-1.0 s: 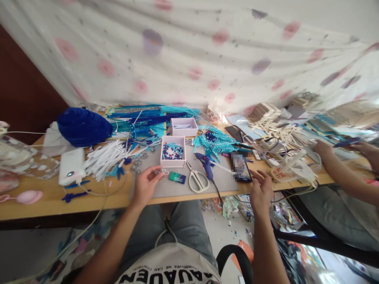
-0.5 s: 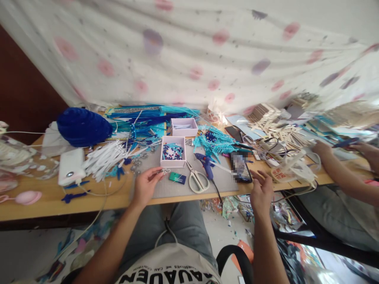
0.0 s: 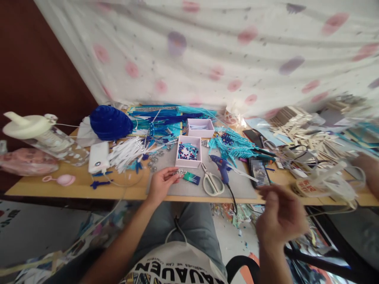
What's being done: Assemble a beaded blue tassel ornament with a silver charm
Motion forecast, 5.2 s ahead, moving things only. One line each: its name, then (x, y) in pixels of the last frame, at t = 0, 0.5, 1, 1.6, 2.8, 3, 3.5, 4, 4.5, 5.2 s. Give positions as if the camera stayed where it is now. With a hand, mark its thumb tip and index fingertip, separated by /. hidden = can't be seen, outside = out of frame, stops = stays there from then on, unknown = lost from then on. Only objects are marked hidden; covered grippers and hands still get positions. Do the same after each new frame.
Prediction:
small silver filigree charm: (182, 172) (180, 180) (176, 176) (177, 173) (173, 167) stops
blue hot glue gun: (221, 166) (221, 166) (221, 166) (221, 166) (221, 164) (222, 164) (205, 177) (188, 181) stops
left hand: (181, 173)/(179, 169) (178, 179)/(176, 177) (174, 176)/(172, 173) (175, 172)/(174, 170) (170, 166)/(169, 164) (169, 166)/(170, 163) (171, 165)/(169, 166) (172, 165)/(171, 164) stops
right hand: (270, 192)/(269, 186) (187, 180)/(185, 183) (262, 177)/(262, 171) (207, 191)/(207, 184) (222, 172)/(230, 169) (215, 166)/(219, 172) (198, 183)/(197, 190) (184, 185)/(184, 186) stops

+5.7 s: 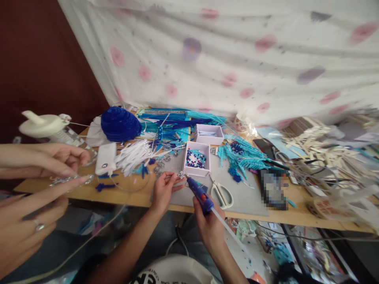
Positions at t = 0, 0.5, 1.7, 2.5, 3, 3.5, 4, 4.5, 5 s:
small silver filigree charm: (182, 175) (176, 171) (176, 170) (176, 171) (176, 170) (178, 149) (188, 154) stops
blue hot glue gun: (200, 194) (231, 181) (234, 176) stops
beaded blue double tassel: (208, 133) (208, 133) (208, 133) (210, 121) (212, 110) (200, 211) (184, 181) (178, 175) (183, 173)
left hand: (179, 172)/(175, 175) (172, 169)/(169, 172) (171, 169)/(168, 171) (172, 170)/(167, 170) (172, 168)/(167, 167) (173, 146)/(167, 149) (188, 149)/(179, 152) (184, 151)/(184, 150) (185, 152)/(185, 154)
right hand: (196, 199)/(196, 203) (224, 185)/(223, 181) (223, 150)/(222, 144) (198, 128)/(197, 128) (229, 58)/(235, 65) (181, 124)/(198, 135) (180, 127)/(185, 133) (175, 124)/(184, 132) (180, 118)/(184, 125)

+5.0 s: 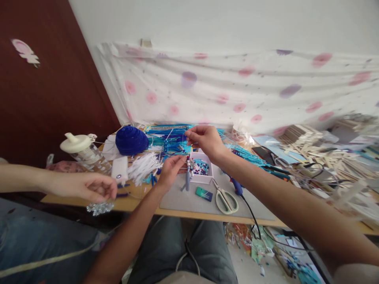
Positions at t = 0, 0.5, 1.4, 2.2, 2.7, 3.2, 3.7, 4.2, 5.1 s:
small silver filigree charm: (190, 162) (190, 168) (191, 166) (197, 146) (198, 151) (196, 164) (189, 172) stops
beaded blue double tassel: (188, 176) (185, 177) (187, 177) (189, 165) (190, 166) (187, 178) (185, 184) stops
left hand: (189, 158)/(189, 161) (190, 164)/(190, 166) (192, 166)/(192, 166) (197, 140)/(196, 142) (200, 145)/(198, 147) (201, 156)/(197, 160) (194, 165)/(192, 169) (187, 164)/(194, 166) (184, 164)/(190, 166)
right hand: (184, 132)/(187, 136) (185, 128)/(189, 134) (187, 120)/(189, 124) (190, 107)/(192, 112) (193, 105)/(197, 110) (199, 115)/(202, 119) (191, 132)/(195, 134) (189, 128)/(192, 130) (184, 129)/(187, 131)

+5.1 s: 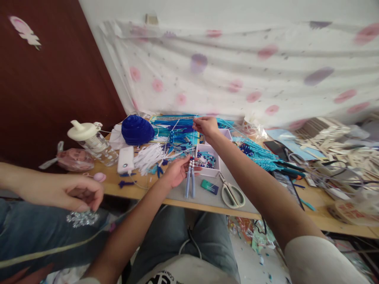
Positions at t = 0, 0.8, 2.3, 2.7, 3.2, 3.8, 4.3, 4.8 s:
small silver filigree charm: (193, 163) (194, 165) (197, 138) (198, 141) (197, 142) (200, 143) (196, 144) (198, 142)
beaded blue double tassel: (190, 178) (191, 181) (190, 170) (190, 169) (190, 169) (191, 169) (190, 170) (194, 169)
left hand: (190, 156)/(197, 158) (193, 163)/(196, 167) (197, 136)/(192, 137) (196, 139)/(194, 138) (194, 140)/(192, 140) (199, 147)/(196, 142) (194, 144)/(191, 141) (196, 143)/(196, 139)
right hand: (192, 120)/(194, 121) (190, 119)/(194, 121) (188, 108)/(192, 114) (191, 107)/(196, 114) (191, 107)/(196, 114) (193, 111)/(198, 116) (187, 123)/(191, 126) (188, 126)/(189, 131)

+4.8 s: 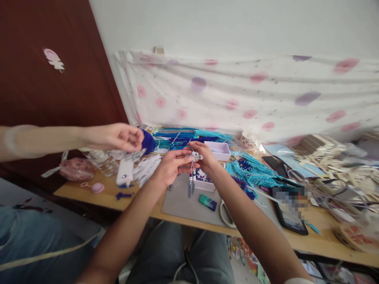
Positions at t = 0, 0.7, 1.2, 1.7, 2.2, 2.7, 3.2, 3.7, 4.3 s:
small silver filigree charm: (196, 156) (186, 157) (182, 165) (182, 167) (180, 168) (179, 169) (182, 167) stops
beaded blue double tassel: (191, 182) (189, 194) (190, 186) (188, 191) (189, 194) stops
left hand: (194, 157)/(194, 153) (186, 158)/(186, 157) (184, 165)/(182, 163) (182, 168)/(181, 166) stops
right hand: (187, 141)/(188, 145) (184, 176)/(183, 177) (186, 184)/(188, 176) (187, 188)/(190, 176) (186, 171)/(184, 169) (184, 167)/(181, 168) (206, 166)/(203, 166) (190, 162)/(189, 164) (180, 160)/(179, 162)

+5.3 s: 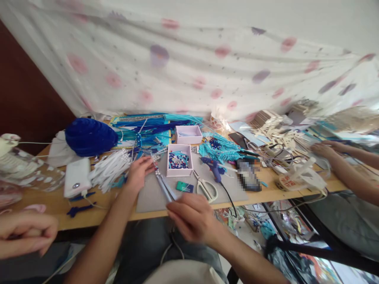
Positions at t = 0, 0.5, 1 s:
right hand: (171, 215)/(164, 212) (243, 179)/(259, 173) (241, 179)/(256, 171)

